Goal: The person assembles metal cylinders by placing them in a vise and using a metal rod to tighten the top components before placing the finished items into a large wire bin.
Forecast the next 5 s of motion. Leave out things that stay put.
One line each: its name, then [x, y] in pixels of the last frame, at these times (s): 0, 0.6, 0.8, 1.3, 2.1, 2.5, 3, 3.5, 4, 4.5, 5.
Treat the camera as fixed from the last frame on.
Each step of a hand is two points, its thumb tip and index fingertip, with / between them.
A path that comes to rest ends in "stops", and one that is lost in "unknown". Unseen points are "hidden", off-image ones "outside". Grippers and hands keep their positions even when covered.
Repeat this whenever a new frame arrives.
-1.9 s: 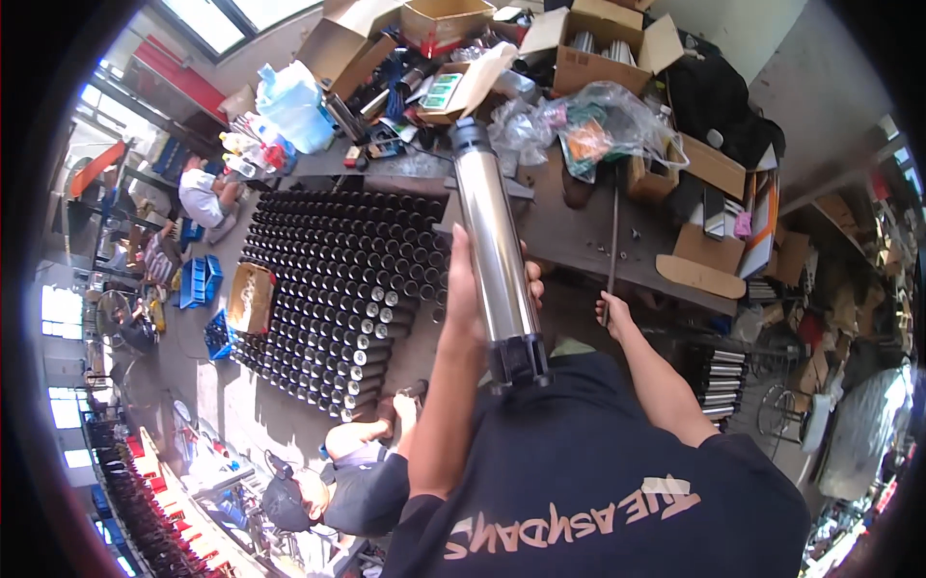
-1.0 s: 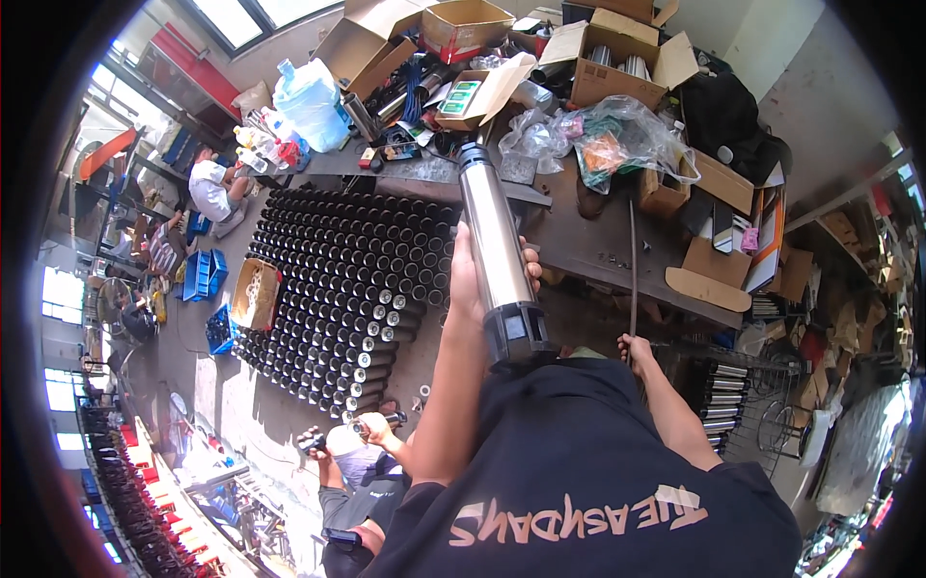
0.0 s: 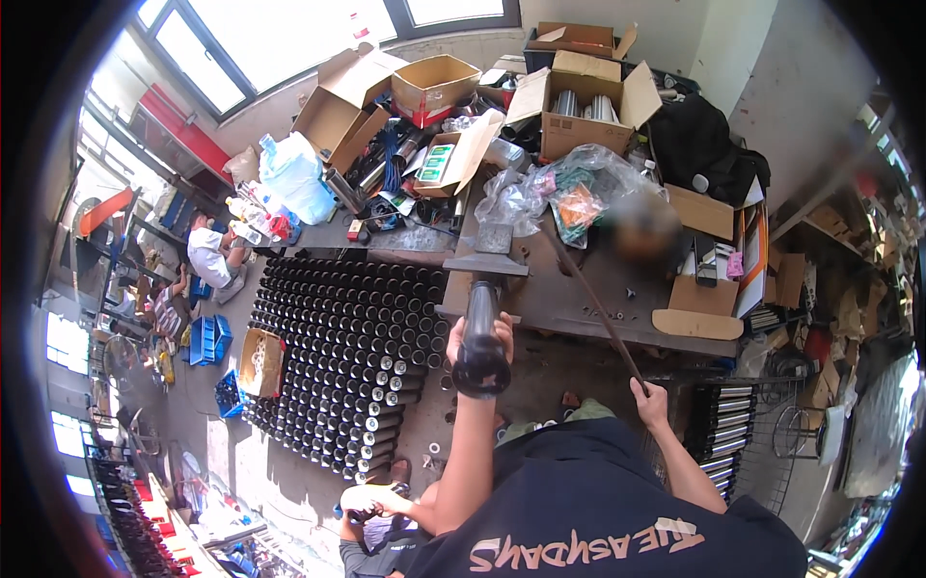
steel cylinder with black ends: [482, 329] [455, 239] [462, 244] [454, 242] [472, 297] [445, 301] [442, 327] [413, 332] [444, 328] [433, 323] [632, 376]
long metal rod: [593, 303] [564, 214] [558, 193] [563, 209] [595, 251] [600, 308] [604, 302] [604, 312] stops
left hand: [459, 319]/[494, 312] [433, 235]/[455, 237] [441, 235]/[459, 232] [440, 243]/[478, 263] [458, 306]/[483, 278] [403, 318]/[488, 297] [404, 321]/[457, 314] [375, 346]/[434, 311] [399, 320]/[458, 314] [395, 319]/[443, 313] [638, 389]/[626, 360]
right hand: [632, 380]/[642, 398] [648, 230]/[658, 228] [645, 186]/[655, 183] [657, 216]/[660, 211] [651, 307]/[661, 307] [612, 376]/[616, 387] [609, 349]/[603, 355] [638, 386]/[634, 395] [623, 393]/[624, 398] [615, 409]/[619, 414] [614, 444]/[607, 419]

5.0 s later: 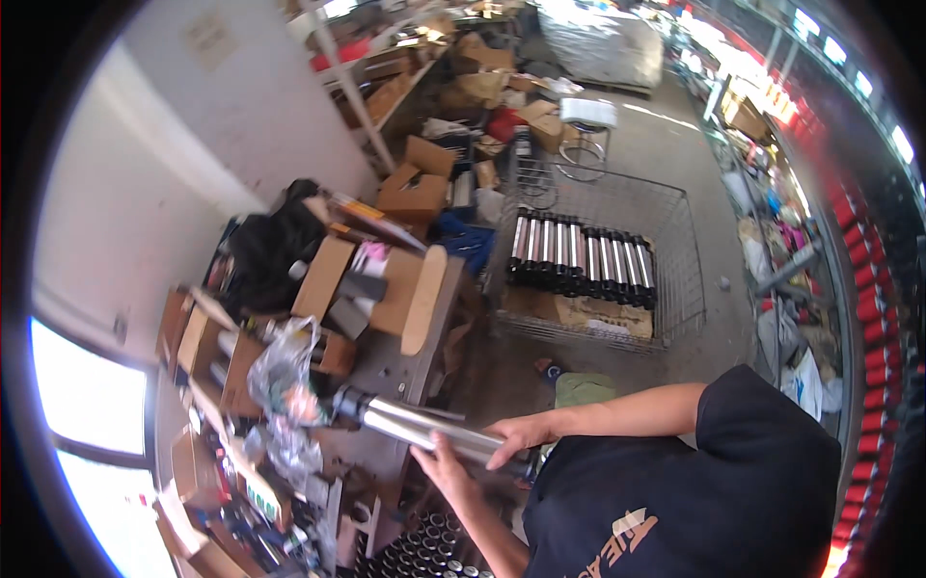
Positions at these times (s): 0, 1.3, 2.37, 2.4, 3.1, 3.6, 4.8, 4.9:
steel cylinder with black ends: hidden hidden [507, 520] [505, 524] outside [304, 548] stops
long metal rod: [396, 409] [396, 409] [398, 405] [395, 404] [378, 384] [389, 407] [360, 477] [357, 484]
left hand: [438, 435]/[420, 428] [543, 488]/[548, 492] [516, 523]/[514, 528] [514, 529]/[512, 534] outside [283, 547]/[273, 545] [302, 527]/[299, 543] [296, 525]/[298, 548]
right hand: [493, 461]/[477, 452] [564, 312]/[563, 309] [448, 392]/[446, 391] [448, 394]/[447, 393] [446, 369]/[464, 360] [485, 392]/[502, 385] [448, 416]/[457, 406] [440, 414]/[449, 404]

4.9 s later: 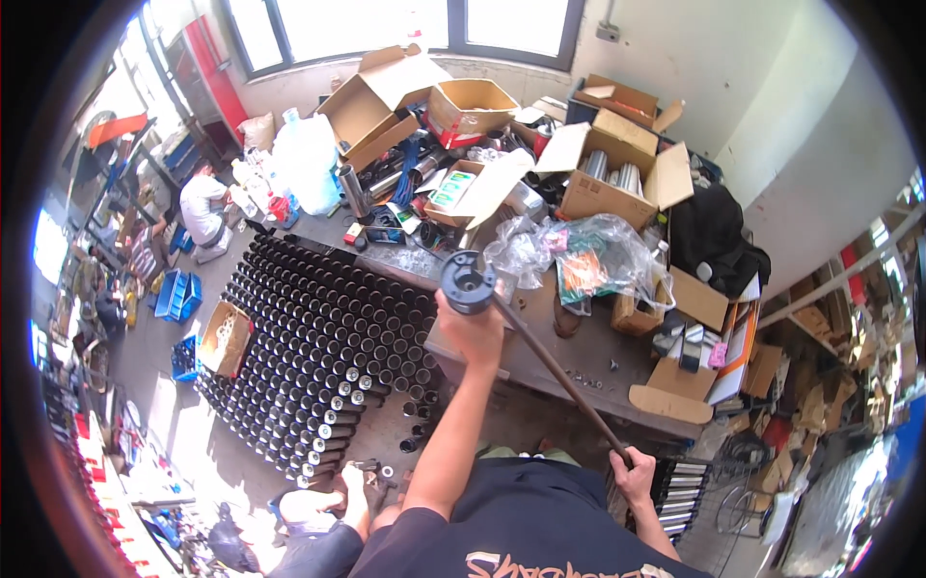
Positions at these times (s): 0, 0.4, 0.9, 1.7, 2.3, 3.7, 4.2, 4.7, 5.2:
steel cylinder with black ends: [469, 298] [449, 270] [488, 302] [484, 316] [437, 307] [457, 290] [453, 301] [437, 295] [445, 353]
long metal rod: [557, 373] [525, 327] [524, 280] [586, 259] [409, 298] [525, 269] [495, 270] [537, 326] [566, 413]
left hand: [503, 289]/[466, 281] [478, 266]/[443, 259] [522, 268]/[494, 256] [506, 291]/[474, 292] [443, 330]/[451, 293] [393, 233]/[387, 240] [411, 199]/[401, 197] [424, 314]/[439, 283] [421, 392]/[409, 343]
right hand: [614, 452]/[621, 458] [542, 465]/[536, 436] [394, 412]/[379, 409] [646, 352]/[653, 357] [353, 420]/[351, 430] [618, 299]/[631, 303] [575, 393]/[589, 398] [675, 400]/[680, 400] [605, 478]/[609, 486]

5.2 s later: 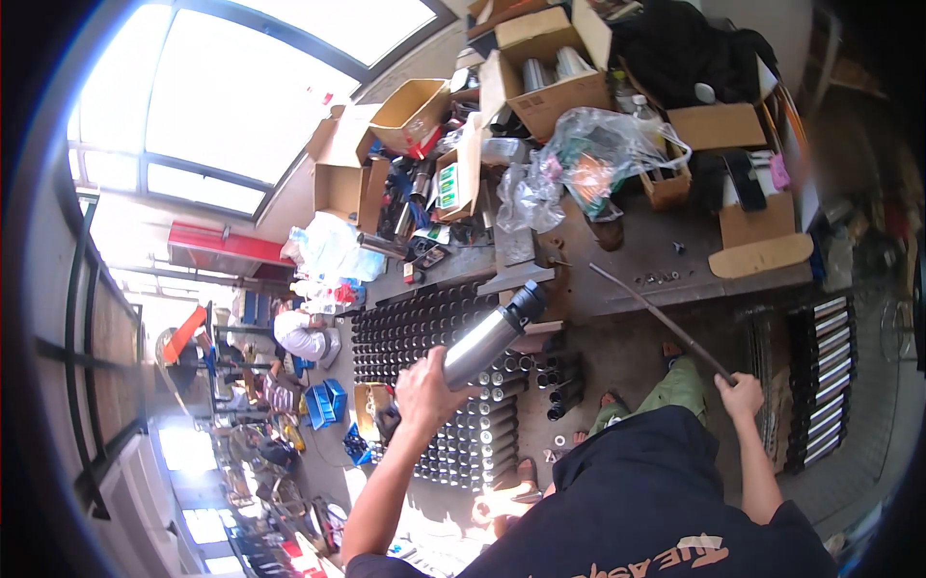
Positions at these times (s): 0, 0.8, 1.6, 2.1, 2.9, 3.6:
steel cylinder with black ends: [477, 347] [494, 363] [478, 352] [486, 348] [710, 358] [829, 409]
long metal rod: [663, 319] [626, 261] [635, 264] [635, 264] [635, 264] hidden
left hand: [474, 389]/[443, 357] [449, 351]/[509, 343] [447, 338]/[488, 330] [437, 331]/[499, 326] [704, 421]/[728, 379] [684, 425]/[678, 419]
right hand: [717, 375]/[729, 382] [667, 337]/[670, 343] [701, 364]/[704, 370] [704, 374]/[709, 376] [712, 430]/[715, 407] [809, 414]/[807, 429]

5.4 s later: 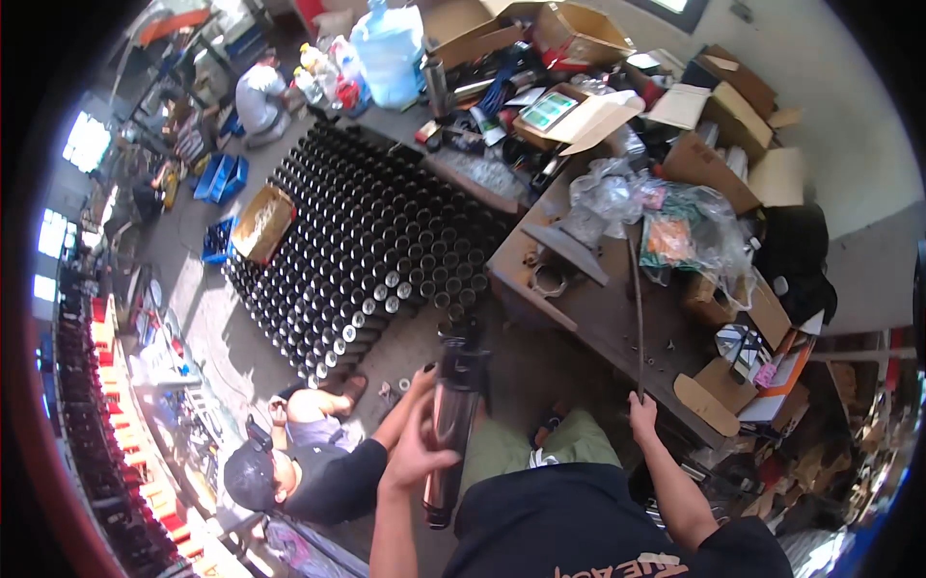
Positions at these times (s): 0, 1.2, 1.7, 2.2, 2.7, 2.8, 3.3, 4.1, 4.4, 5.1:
steel cylinder with black ends: [451, 426] [563, 235] [561, 204] [580, 249] [565, 224] [567, 232] [524, 208] [547, 219] [550, 218] [569, 243]
long metal rod: [639, 318] [635, 341] [495, 303] [572, 285] [623, 273] [593, 296] [477, 243] [579, 205] [578, 199] [655, 333]
left hand: [448, 454]/[448, 431] [584, 262]/[591, 216] [597, 220]/[579, 171] [607, 217]/[585, 196] [488, 295]/[452, 266] [398, 376]/[379, 358] [409, 333]/[374, 331] [471, 140]/[454, 150] [486, 128]/[473, 138] [528, 269]/[549, 258]
right hand: [629, 391]/[628, 399] [660, 446]/[665, 456] [494, 455]/[471, 435] [548, 193]/[548, 179] [673, 389]/[684, 409] [584, 417]/[597, 441] [558, 227]/[573, 205] [701, 254]/[713, 258] [710, 279]/[721, 285] [635, 344]/[639, 349]

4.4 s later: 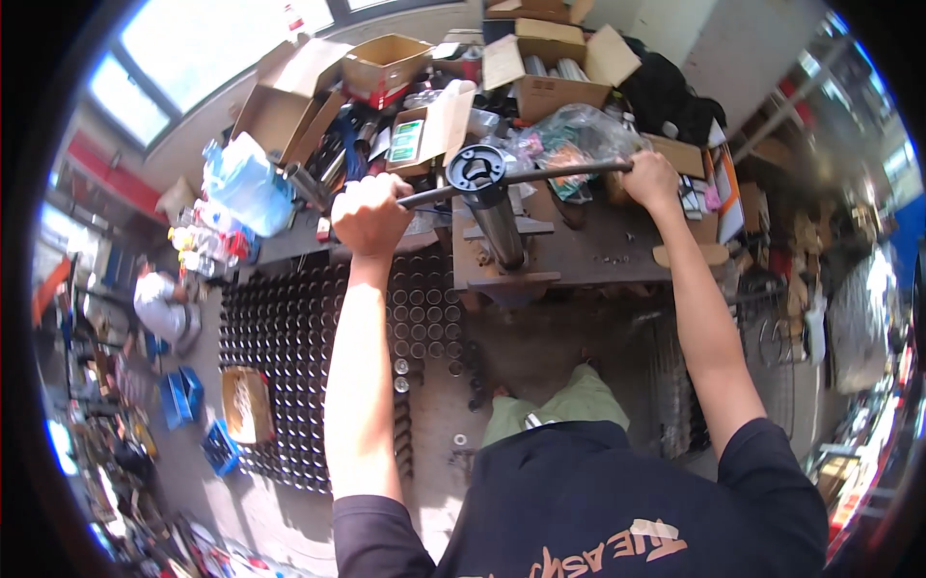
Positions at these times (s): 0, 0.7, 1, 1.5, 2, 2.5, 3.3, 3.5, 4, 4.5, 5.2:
steel cylinder with black ends: [492, 211] [522, 217] [466, 218] [537, 294] [586, 273] [575, 267] [550, 268] [524, 284] [519, 289] [531, 270] [536, 286]
long metal rod: [514, 178] [646, 222] [710, 213] [722, 240] [633, 261] [617, 243] [607, 256] stops
left hand: [404, 177]/[400, 191] [508, 257]/[518, 236] [466, 250]/[458, 209] [519, 276]/[525, 303] [543, 266]/[606, 254] [528, 282]/[589, 271] [505, 271]/[559, 250] [480, 277]/[535, 254] [477, 280]/[529, 262] [480, 263]/[543, 251] [481, 297]/[552, 266]
right hand: [629, 167]/[639, 165] [619, 247]/[624, 249] [698, 226]/[701, 228] [654, 341]/[657, 351] [594, 294]/[590, 302] [586, 297]/[580, 306] [635, 355]/[634, 363] [629, 349]/[629, 354] stops

